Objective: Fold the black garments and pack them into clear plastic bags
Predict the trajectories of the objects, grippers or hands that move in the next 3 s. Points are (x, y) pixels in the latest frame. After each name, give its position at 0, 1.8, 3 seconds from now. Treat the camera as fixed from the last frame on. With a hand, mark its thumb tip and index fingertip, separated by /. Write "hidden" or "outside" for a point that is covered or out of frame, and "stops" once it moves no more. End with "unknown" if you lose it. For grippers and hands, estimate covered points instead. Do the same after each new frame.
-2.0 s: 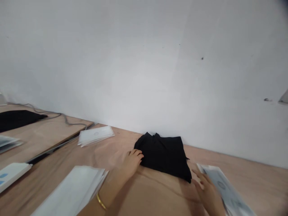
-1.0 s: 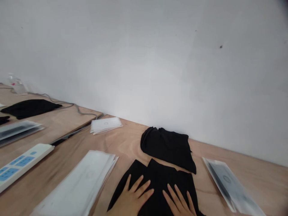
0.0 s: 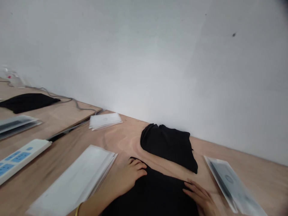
black garment: (153, 193) (162, 203) (177, 190)
left hand: (137, 175)/(150, 176) outside/(148, 211) (156, 188)/(155, 170)
right hand: (199, 205)/(182, 190) outside (147, 211)/(149, 195)

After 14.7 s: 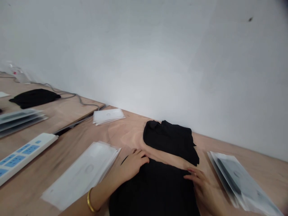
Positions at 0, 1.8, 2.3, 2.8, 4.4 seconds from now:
black garment: (155, 187) (155, 191) (159, 196) (163, 215) (184, 183)
left hand: (140, 161)/(151, 163) (160, 173)/(162, 162) (151, 170)/(154, 166) (139, 208)/(140, 195) (163, 186)/(159, 189)
right hand: (196, 181)/(186, 176) (187, 175)/(188, 174) (198, 185)/(200, 185) unknown

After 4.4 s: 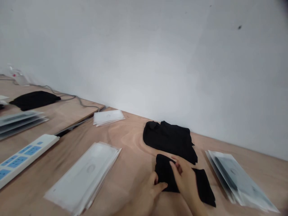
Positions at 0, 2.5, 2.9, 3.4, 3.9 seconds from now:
black garment: (182, 179) (172, 182) (176, 179) (177, 179) (169, 186)
clear plastic bag with logo: (84, 176) (84, 176) (84, 176) (80, 178) (140, 175)
left hand: (163, 184)/(159, 187) (165, 160)/(168, 161) (123, 165)/(122, 166) (104, 170)/(104, 176) (153, 174)/(154, 178)

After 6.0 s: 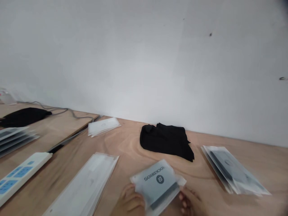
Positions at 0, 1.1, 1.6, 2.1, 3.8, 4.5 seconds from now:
black garment: (158, 187) (155, 181) hidden hidden hidden hidden
clear plastic bag with logo: (158, 185) (153, 180) hidden hidden (234, 167) (234, 167)
black garment: (166, 140) (166, 140) (166, 140) (166, 140) (156, 185) (155, 182)
right hand: (176, 188)/(178, 198) (162, 187)/(164, 169) unknown

